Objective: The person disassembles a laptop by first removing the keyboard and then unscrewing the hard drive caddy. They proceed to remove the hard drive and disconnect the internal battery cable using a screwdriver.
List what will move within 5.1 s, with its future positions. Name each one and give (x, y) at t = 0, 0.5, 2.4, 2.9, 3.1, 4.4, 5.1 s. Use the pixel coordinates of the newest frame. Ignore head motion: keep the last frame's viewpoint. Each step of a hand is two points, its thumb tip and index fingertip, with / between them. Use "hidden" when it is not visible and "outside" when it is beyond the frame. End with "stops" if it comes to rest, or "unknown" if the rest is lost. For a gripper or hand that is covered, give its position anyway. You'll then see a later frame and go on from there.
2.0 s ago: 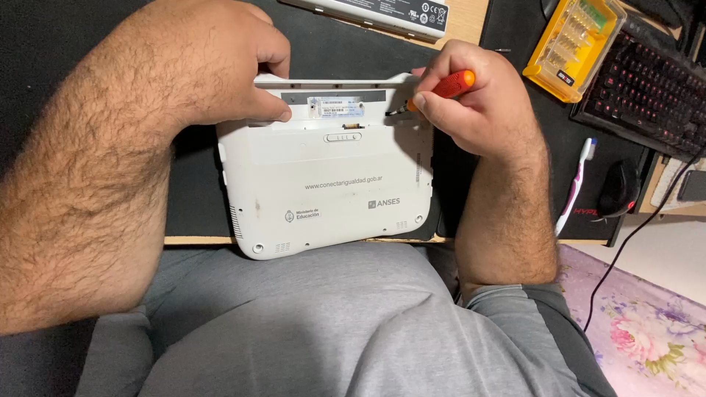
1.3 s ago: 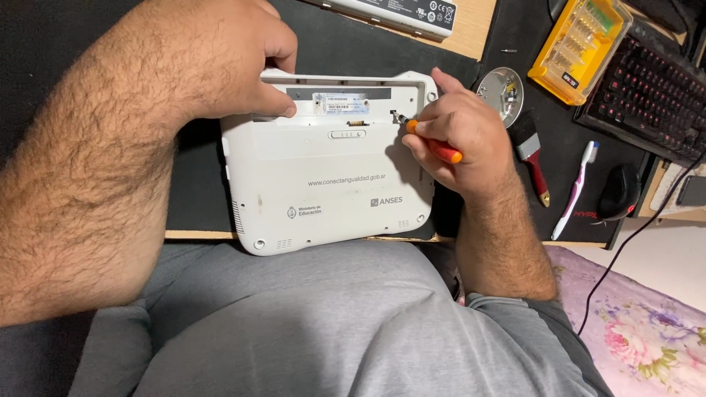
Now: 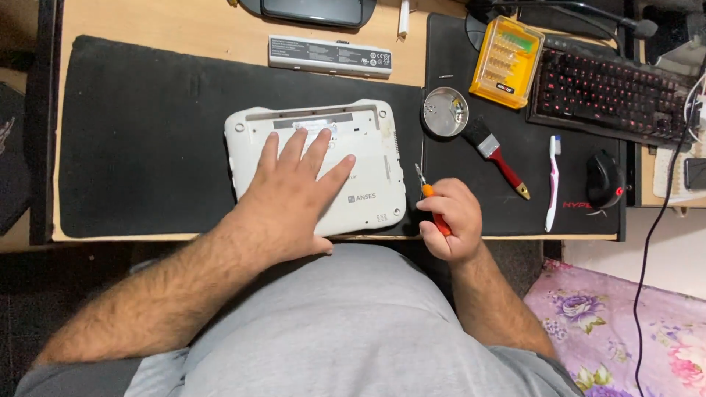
small white and black laptop: (316, 169) (319, 173) (289, 139) (292, 140) (294, 142) (305, 145) (305, 145)
orange-handled screwdriver: (432, 202) (449, 202) hidden (445, 202) stops
black laptop keyboard: hidden hidden (284, 178) (284, 178) (285, 178) (299, 181) (297, 159)
left hand: (327, 252)/(349, 162) (332, 239)/(362, 162) (275, 253)/(280, 261) (215, 265)/(206, 251) (240, 235)/(211, 180) (252, 161)/(256, 148) (215, 190)/(239, 144)
right hand: (421, 224)/(419, 207) (440, 215)/(450, 201) unknown

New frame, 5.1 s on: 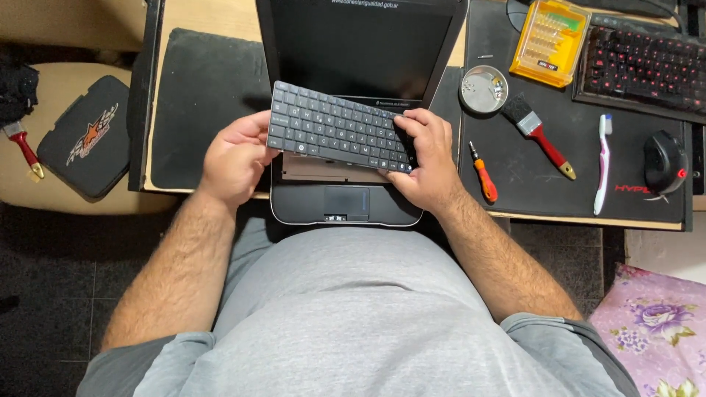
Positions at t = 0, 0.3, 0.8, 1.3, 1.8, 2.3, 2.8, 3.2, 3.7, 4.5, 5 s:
black laptop keyboard: (342, 129) (345, 120) (343, 116) (343, 116) (344, 117) (338, 158) (223, 155) (162, 62) (195, 59) (204, 60) (233, 128)
left hand: (272, 146)/(294, 108) (320, 162)/(316, 149) (336, 154)/(324, 156) (338, 157)/(327, 156) (325, 153)/(322, 157) (282, 163)/(296, 126) (141, 181)/(128, 165) (142, 112)/(127, 88) (231, 113)/(185, 85) (216, 107)/(174, 107) unknown
right hand: (379, 166)/(396, 118) (380, 163)/(400, 112) (381, 164)/(400, 113) (382, 164)/(399, 113) (384, 164)/(403, 114) (379, 182)/(398, 141) (377, 191)/(391, 136) (380, 182)/(381, 157) (381, 180)/(382, 164) (378, 184)/(380, 178) (454, 187)/(460, 177)

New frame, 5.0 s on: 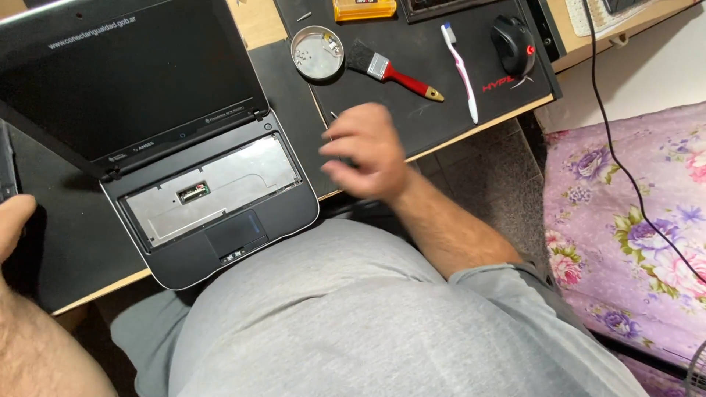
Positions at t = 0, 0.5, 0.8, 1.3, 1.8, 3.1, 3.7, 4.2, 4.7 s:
black laptop keyboard: (55, 211) (151, 285) (301, 233) (539, 84) (471, 83) (477, 75) (477, 73) (463, 73) (463, 73)
right hand: (323, 166)/(323, 154) (398, 216)/(331, 155) (371, 203)/(363, 179) (570, 139)/(582, 134) (509, 126)/(519, 116) (466, 141)/(506, 117) (463, 137)/(504, 113) (445, 138)/(469, 114) (369, 145)/(363, 119)

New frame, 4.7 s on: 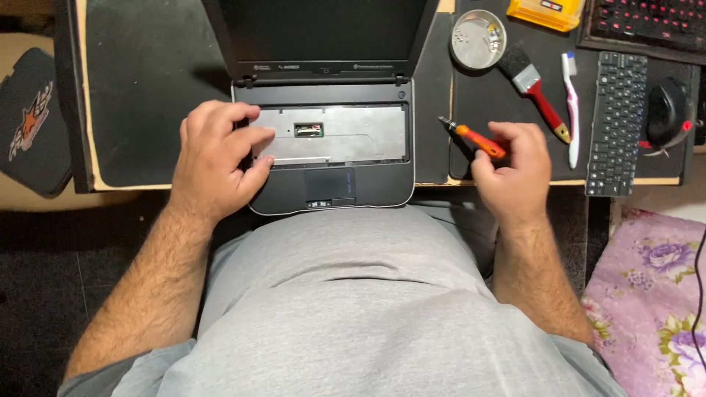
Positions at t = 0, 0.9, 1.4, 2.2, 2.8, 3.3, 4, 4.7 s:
orange-handled screwdriver: (474, 138) (460, 128) (458, 129) (458, 131) (458, 131) (458, 131) (455, 126) (495, 145)
silver metal cover plate: (328, 133) (332, 135) (336, 134) (399, 194) (633, 128) (620, 119) (622, 129) (622, 129)
left hand: (274, 155)/(271, 134) (317, 163)/(292, 133) (311, 166)/(295, 131) (361, 205)/(357, 189) (257, 148)/(241, 121) (266, 148)/(254, 135) (270, 152)/(256, 135) (266, 152)/(254, 126)
right hand: (481, 154)/(492, 126) (460, 122)/(475, 111) (446, 122)/(470, 104) (415, 226)/(428, 201) (605, 176)/(638, 172) (596, 156)/(620, 161) (461, 129)/(469, 112) (494, 147)/(504, 141)

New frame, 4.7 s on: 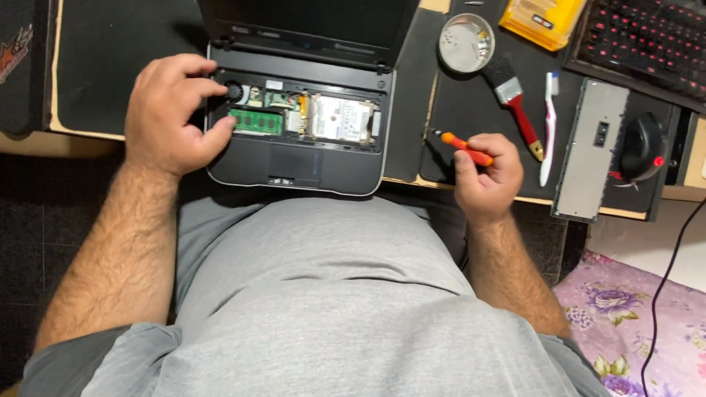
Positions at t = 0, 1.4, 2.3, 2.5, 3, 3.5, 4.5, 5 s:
orange-handled screwdriver: (463, 148) (412, 201) (443, 150) (434, 128) (405, 73) (391, 65) stops
left hand: (232, 119)/(222, 89) (199, 18)/(219, 11) (196, 18)/(203, 11) (182, 24)/outside (337, 109)/(332, 109) (354, 110)/(353, 80) (386, 87)/(385, 69) (391, 85)/(386, 70)
right hand: (462, 150)/(473, 145) (394, 194)/(406, 209) (439, 160)/(443, 140) (427, 139)/(448, 109) (398, 79)/(419, 56) (383, 74)/(402, 45) (385, 75)/(383, 48) (384, 73)/(385, 57)

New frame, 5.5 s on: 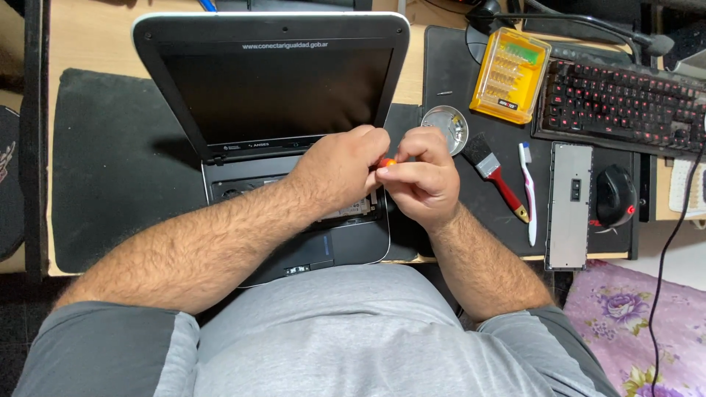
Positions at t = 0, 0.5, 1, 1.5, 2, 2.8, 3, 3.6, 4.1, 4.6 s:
orange-handled screwdriver: (385, 163) (388, 174) (386, 166) (383, 162) (378, 174) (394, 159) (405, 159) (393, 162) stops
left hand: (385, 172)/(379, 162) (382, 176)/(380, 167) (382, 175)/(378, 164) (379, 173)/(378, 161) (352, 182)/(350, 170) (359, 172)/(353, 161) (359, 173)/(352, 160) (361, 183)/(347, 166) stops
right hand: (377, 172)/(378, 171) (379, 184)/(381, 167) (377, 186)/(381, 171) (373, 182)/(378, 169) (382, 176)/(376, 164) (395, 166)/(397, 129) (410, 166)/(416, 130) (395, 166)/(395, 140) (392, 169)/(391, 142) (391, 170)/(392, 139)

